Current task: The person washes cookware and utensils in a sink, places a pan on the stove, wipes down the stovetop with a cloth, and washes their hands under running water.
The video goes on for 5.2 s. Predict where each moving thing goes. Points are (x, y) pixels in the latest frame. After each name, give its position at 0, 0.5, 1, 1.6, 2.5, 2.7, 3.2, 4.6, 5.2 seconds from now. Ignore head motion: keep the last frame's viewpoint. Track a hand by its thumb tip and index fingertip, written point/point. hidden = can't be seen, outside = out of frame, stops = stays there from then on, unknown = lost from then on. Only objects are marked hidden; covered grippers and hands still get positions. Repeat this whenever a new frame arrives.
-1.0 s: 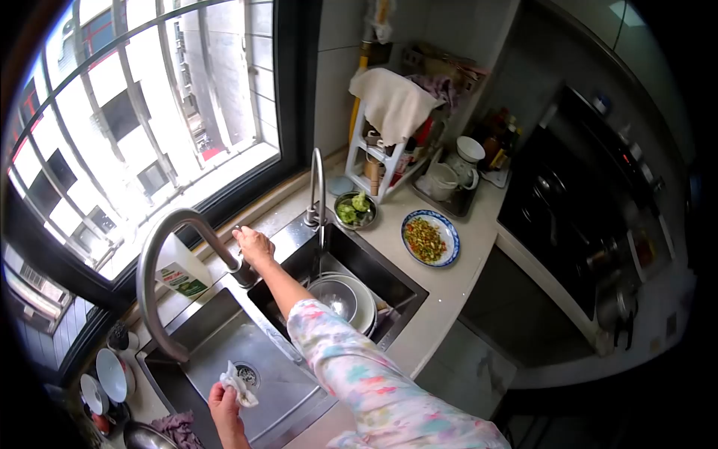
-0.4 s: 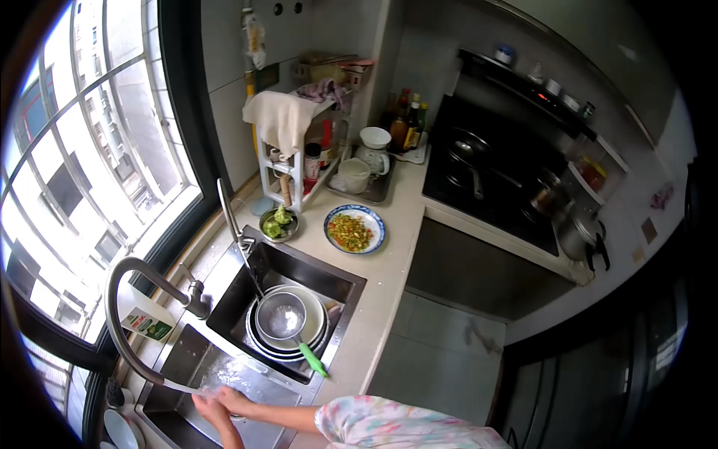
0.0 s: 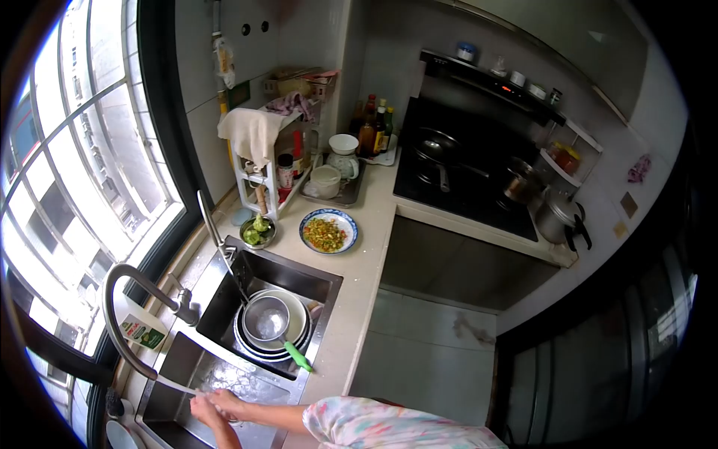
small white cloth: hidden hidden (213, 397) hidden hidden hidden hidden hidden outside
left hand: (197, 389)/(203, 395) (204, 387)/(201, 390) (205, 399)/(200, 395) (249, 411)/(241, 404) (219, 387)/(207, 384) (216, 394)/(214, 393) (225, 404)/(226, 395) (237, 433)/(240, 430) outside
right hand: (204, 389)/(203, 396) (207, 380)/(199, 390) (207, 384)/(202, 376) (220, 412)/(212, 411) (210, 371)/(204, 379) (209, 391)/(202, 400) (196, 383)/(195, 386) (228, 408)/(237, 417) (211, 393)/(208, 396)

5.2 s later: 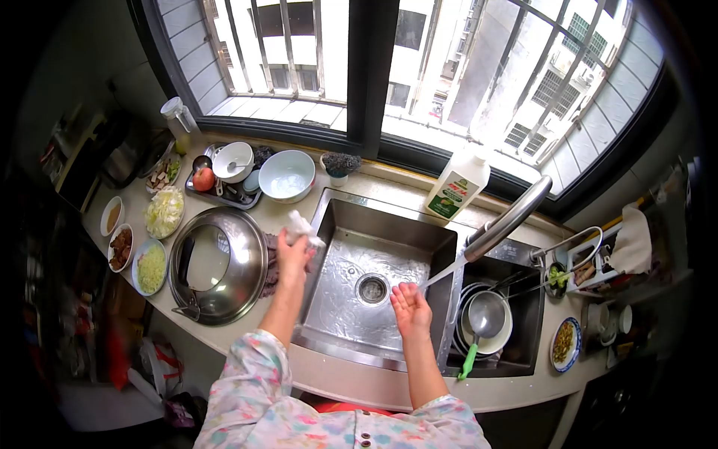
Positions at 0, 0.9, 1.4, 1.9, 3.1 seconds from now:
small white cloth: (302, 228) (288, 221) (314, 222) hidden (380, 183)
left hand: (309, 243)/(297, 233) (391, 313)/(399, 307) (314, 226)/(310, 217) (389, 252)/(388, 246) (391, 310)/(395, 299)
right hand: (418, 289)/(408, 283) (399, 293)/(395, 294) (400, 311)/(398, 307) (399, 283)/(397, 276) (500, 217)/(504, 212)

